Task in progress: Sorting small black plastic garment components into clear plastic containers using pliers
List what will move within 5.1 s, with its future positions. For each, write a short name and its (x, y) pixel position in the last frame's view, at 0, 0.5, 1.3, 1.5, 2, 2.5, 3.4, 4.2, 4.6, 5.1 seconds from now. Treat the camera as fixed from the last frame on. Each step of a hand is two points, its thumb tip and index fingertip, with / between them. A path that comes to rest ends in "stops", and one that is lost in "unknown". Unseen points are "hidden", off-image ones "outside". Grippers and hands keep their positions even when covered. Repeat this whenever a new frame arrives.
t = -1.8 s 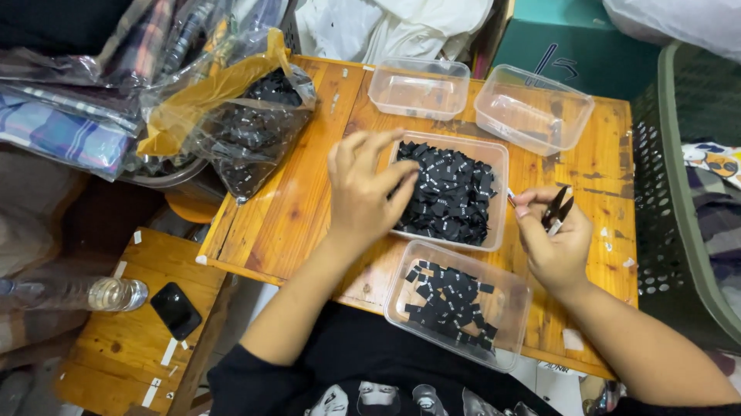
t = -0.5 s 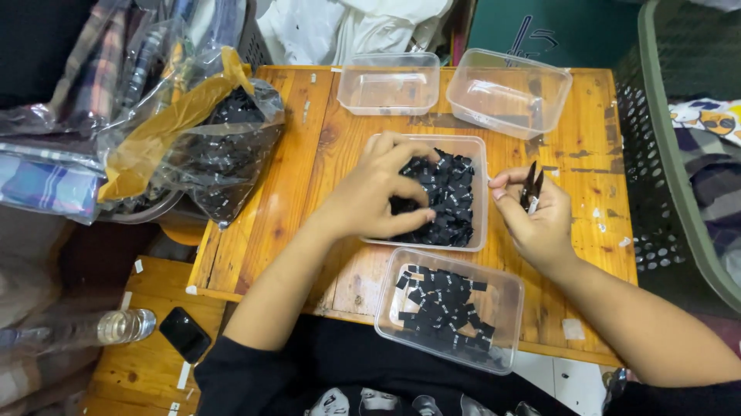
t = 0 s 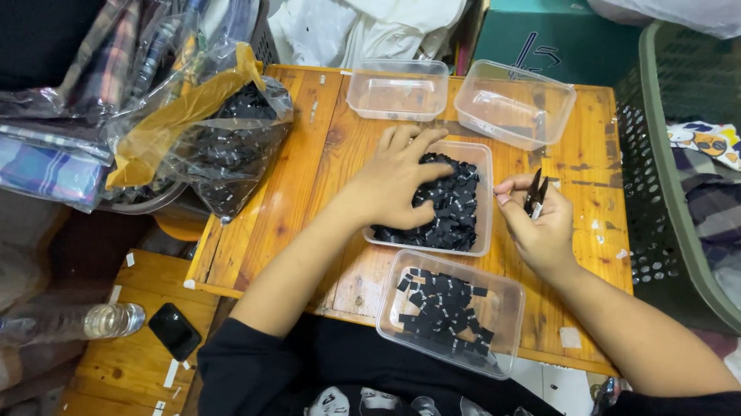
black thread snips: (536, 195) (534, 194) (531, 194) (530, 195) (528, 196) (525, 196) (524, 200) (519, 244) (518, 244) (514, 251)
small black label: hidden hidden hidden hidden hidden hidden hidden (468, 250) (468, 258) (463, 265)
left hand: (426, 207)/(444, 175) (436, 179)/(436, 176) (465, 176)/(462, 171) (458, 171)/(455, 168) (423, 190)/(422, 181) (425, 180)/(432, 184) (437, 199)/(432, 192) (467, 260)/(467, 257) (454, 264)/(459, 262) (446, 272)/(448, 272)
right hand: (503, 195)/(502, 186) (499, 194)/(499, 184) (495, 198)/(493, 188) (495, 198)/(493, 189) (493, 197)/(491, 189) (492, 198)/(490, 189) (491, 200)/(487, 191) (473, 250)/(474, 245) (479, 253)/(477, 247) (473, 255)/(470, 251)

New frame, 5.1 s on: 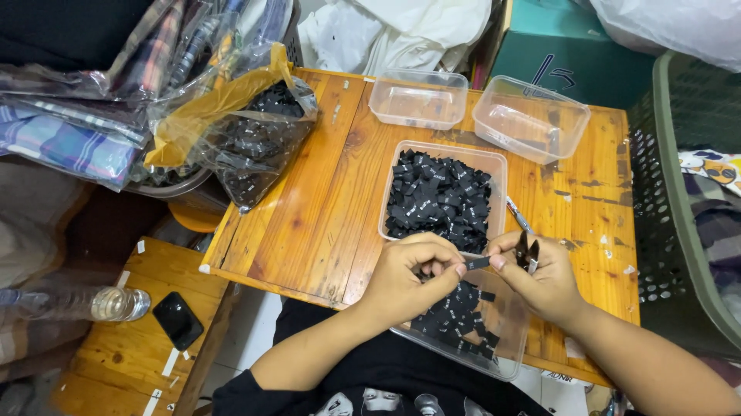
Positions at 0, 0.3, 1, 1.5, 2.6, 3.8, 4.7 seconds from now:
black thread snips: (527, 253) (521, 257) (562, 172) (551, 160) (498, 233) (565, 196) (510, 265)
empty clear plastic container: (530, 119) (530, 119) (530, 119) (530, 120) (448, 170) (453, 165) (453, 165)
small black label: (477, 263) (472, 266) hidden hidden (386, 194) hidden (458, 275)
left hand: (461, 268)/(463, 268) (461, 270)/(464, 265) (416, 201)/(415, 196) (421, 205)/(421, 202) (387, 198)/(385, 200) (395, 203)/(394, 204) (449, 283)/(454, 276)
right hand: (486, 255)/(484, 251) (483, 261)/(481, 259) (541, 161)/(537, 180) (546, 163)/(554, 162) (483, 209)/(498, 225) (533, 171)/(557, 206) (462, 271)/(502, 279)

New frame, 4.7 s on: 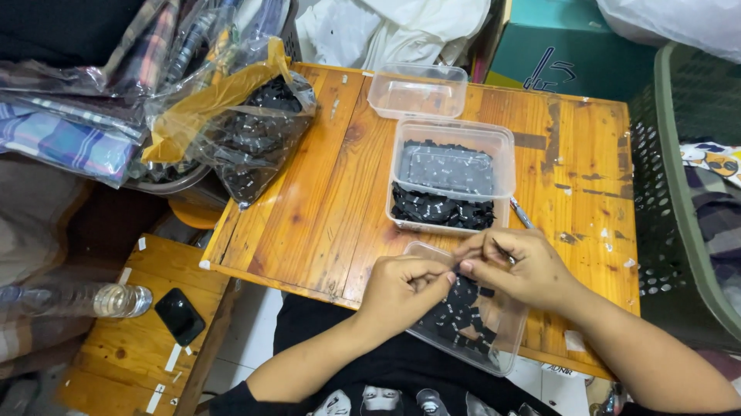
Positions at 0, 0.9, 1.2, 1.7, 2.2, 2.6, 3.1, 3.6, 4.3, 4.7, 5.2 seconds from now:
black thread snips: (509, 259) (510, 253) (517, 247) (510, 249) (509, 244) (509, 246) (507, 241) (505, 244) (473, 283) stops
right hand: (462, 265)/(502, 273) (460, 279)/(504, 275) (467, 265)/(512, 268) (461, 271)/(504, 272) (465, 259)/(503, 268) (463, 264)/(504, 268) (464, 262)/(502, 267) (460, 264)/(497, 268) (474, 266)/(476, 307) stops

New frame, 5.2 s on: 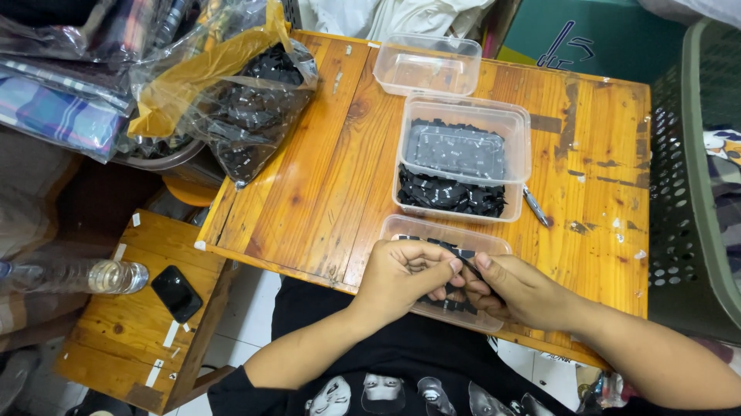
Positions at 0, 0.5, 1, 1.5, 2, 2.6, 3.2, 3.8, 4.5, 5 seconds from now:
black thread snips: (482, 277) (480, 276) (480, 276) (479, 276) (478, 275) (485, 267) (513, 252) (510, 257) (518, 300) (508, 259)
left hand: (458, 267)/(461, 262) (457, 266)/(461, 263) (458, 266)/(462, 263) (458, 267)/(462, 264) (459, 268)/(463, 265) (457, 261)/(465, 259) (467, 273)/(470, 264) (465, 273)/(469, 265) (463, 269)/(468, 269) (468, 282)/(470, 281)
right hand: (480, 250)/(483, 295) (478, 251)/(485, 296) (477, 252)/(484, 296) (475, 253)/(485, 294) (476, 251)/(485, 293) (489, 243)/(486, 287) (477, 259)/(473, 253) (466, 268)/(468, 258) (464, 295)/(475, 288) (465, 269)/(463, 267)

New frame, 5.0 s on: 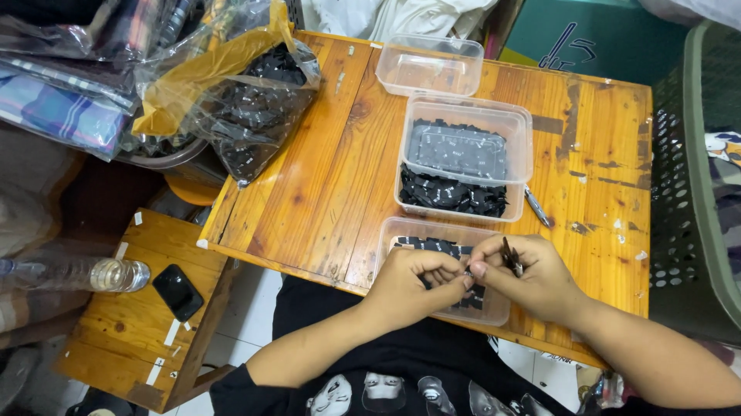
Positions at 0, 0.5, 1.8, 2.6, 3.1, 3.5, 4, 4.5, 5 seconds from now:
black thread snips: (511, 258) (512, 250) (507, 262) (506, 256) (507, 258) (500, 258) (485, 264) stops
small black label: (468, 269) (461, 266) (464, 263) (464, 260) (465, 260) (453, 243) (467, 244) stops
left hand: (470, 281)/(472, 279) (467, 275)/(462, 274) (459, 262)/(463, 261) (469, 272)/(465, 254) (469, 273)/(467, 265) (453, 248)/(456, 248) (464, 247)/(462, 247) stops
right hand: (468, 267)/(465, 265) (484, 251)/(481, 264) (470, 268)/(468, 270) (469, 263)/(468, 265) (467, 258)/(464, 260) (506, 236)/(470, 266) (493, 239)/(475, 284) (488, 241)/(479, 285) (487, 241)/(481, 285)

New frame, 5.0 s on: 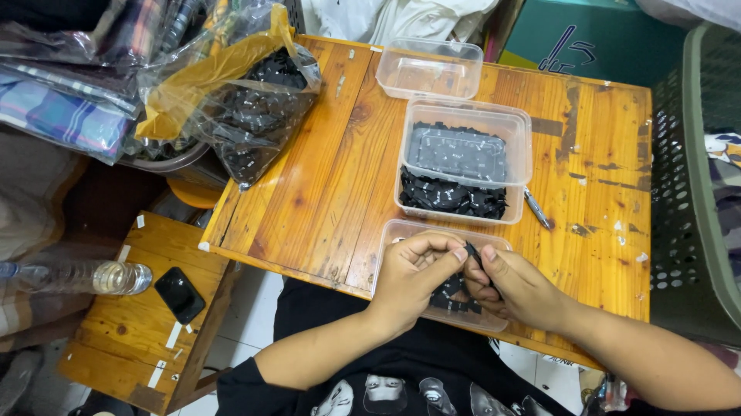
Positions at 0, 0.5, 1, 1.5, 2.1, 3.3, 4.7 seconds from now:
black thread snips: (479, 263) (478, 262) (477, 262) (477, 261) (476, 260) (535, 194) (572, 155)
empty clear plastic container: (468, 142) (468, 142) (468, 142) (468, 142) (468, 142) (465, 143) (539, 87)
small black label: (465, 247) (465, 247) (464, 247) (465, 248) (466, 246) hidden (429, 62)
left hand: (465, 251)/(464, 250) (464, 252)/(463, 251) (466, 252)/(464, 251) (461, 251)/(462, 251) (463, 249)/(464, 248) (408, 211)/(408, 186) (444, 116)/(446, 111)
right hand: (487, 243)/(481, 287) (487, 245)/(484, 286) (485, 242)/(484, 287) (484, 241)/(485, 285) (484, 239)/(483, 283) (501, 191)/(535, 202) (539, 144)/(553, 141)

